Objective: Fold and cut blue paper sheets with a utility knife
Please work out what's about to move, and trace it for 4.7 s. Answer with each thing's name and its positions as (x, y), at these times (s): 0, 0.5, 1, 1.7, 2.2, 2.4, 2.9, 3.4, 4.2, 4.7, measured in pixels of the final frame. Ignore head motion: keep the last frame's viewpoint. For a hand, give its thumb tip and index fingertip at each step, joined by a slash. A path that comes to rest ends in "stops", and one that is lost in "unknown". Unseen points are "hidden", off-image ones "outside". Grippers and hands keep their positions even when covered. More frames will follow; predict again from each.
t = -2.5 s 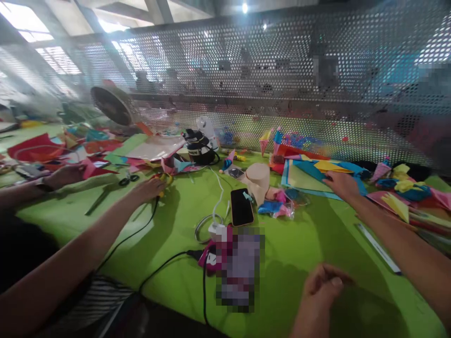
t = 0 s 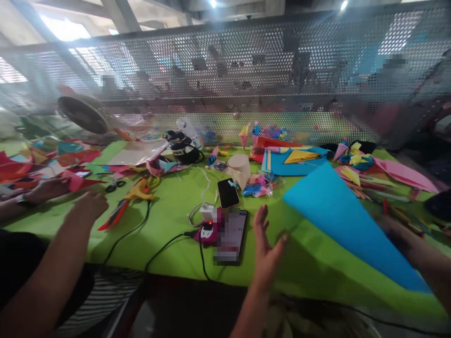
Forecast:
blue paper sheet: (312, 204) (333, 257) (324, 254) (323, 250) stops
left hand: (285, 233)/(265, 208) (296, 270)/(309, 255) (299, 276)/(313, 265) (300, 277)/(307, 262) (266, 265)/(270, 245) (241, 257)/(231, 236) (255, 260)/(238, 233) (256, 240)/(240, 220) (255, 240)/(241, 218) (248, 273)/(230, 249)

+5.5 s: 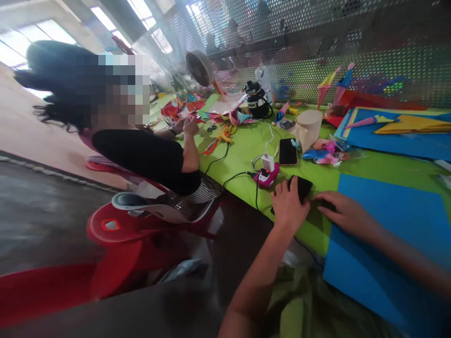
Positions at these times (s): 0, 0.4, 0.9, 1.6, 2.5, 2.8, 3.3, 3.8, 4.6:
blue paper sheet: (389, 248) (389, 248) (389, 248) (389, 248) (389, 248) (389, 248) (389, 248) (384, 247) (401, 253)
left hand: (304, 199)/(295, 177) (304, 199)/(296, 176) (289, 217)/(279, 193) (280, 234)/(283, 223) (291, 221)/(277, 196) (288, 214)/(274, 193) (287, 215)/(277, 195) (318, 257)/(354, 260) (341, 229)/(332, 237)
right hand: (318, 206)/(311, 203) (319, 207)/(312, 204) (321, 207)/(313, 204) (317, 196)/(313, 195) (338, 206)/(333, 202) (340, 208)/(335, 204) unknown

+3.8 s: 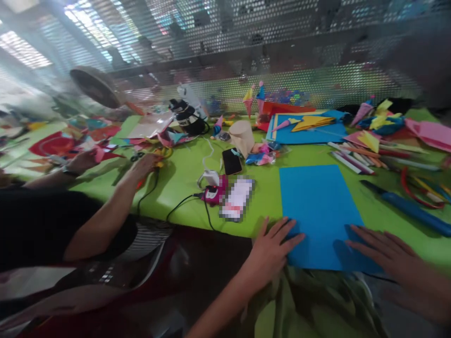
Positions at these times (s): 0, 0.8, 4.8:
left hand: (281, 250)/(304, 237) (288, 216)/(284, 226) (288, 214)/(286, 200)
right hand: (378, 286)/(347, 246) (360, 230)/(358, 230) unknown

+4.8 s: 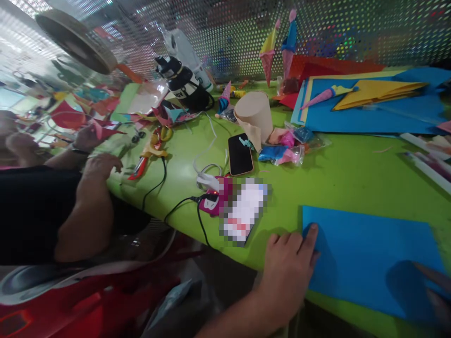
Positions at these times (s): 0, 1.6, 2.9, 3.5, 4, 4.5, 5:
blue paper sheet: (372, 261) (366, 258) (360, 257) (365, 253) (372, 258) (381, 263) (375, 262)
left hand: (316, 250)/(315, 226) (309, 245)/(318, 226) (305, 247)/(324, 229) (317, 258)/(355, 255) (348, 296)/(368, 271) (340, 285)/(362, 259) (348, 295)/(363, 263)

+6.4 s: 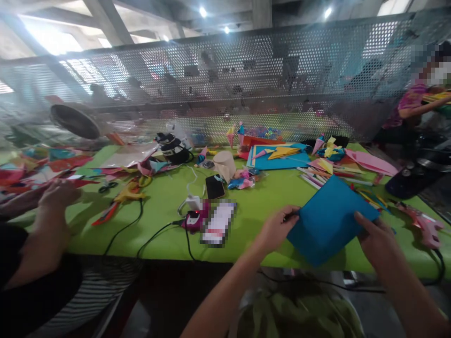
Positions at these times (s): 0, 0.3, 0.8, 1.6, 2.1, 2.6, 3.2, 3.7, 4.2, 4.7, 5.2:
blue paper sheet: (331, 221) (314, 226) (300, 214) stops
blue utility knife: (362, 217) (362, 217) (362, 217) (358, 216) (379, 241) (380, 257) (377, 256) (375, 256) (372, 256) (357, 255) hidden
left hand: (299, 216)/(303, 212) (287, 212)/(296, 203) (298, 216)/(303, 202) (315, 232)/(313, 217) (323, 234)/(323, 216) unknown

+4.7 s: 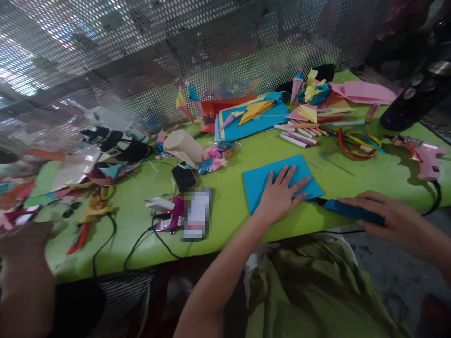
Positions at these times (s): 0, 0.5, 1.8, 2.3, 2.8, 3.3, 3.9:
blue utility knife: (347, 209) hidden (316, 220) (301, 225) (289, 227) (281, 233) (354, 176)
left hand: (307, 196)/(310, 178) (293, 191)/(298, 176) (286, 188)/(292, 172) (286, 189)/(292, 174) (286, 190)/(292, 174) (286, 189)/(292, 173) (276, 180)/(272, 160)

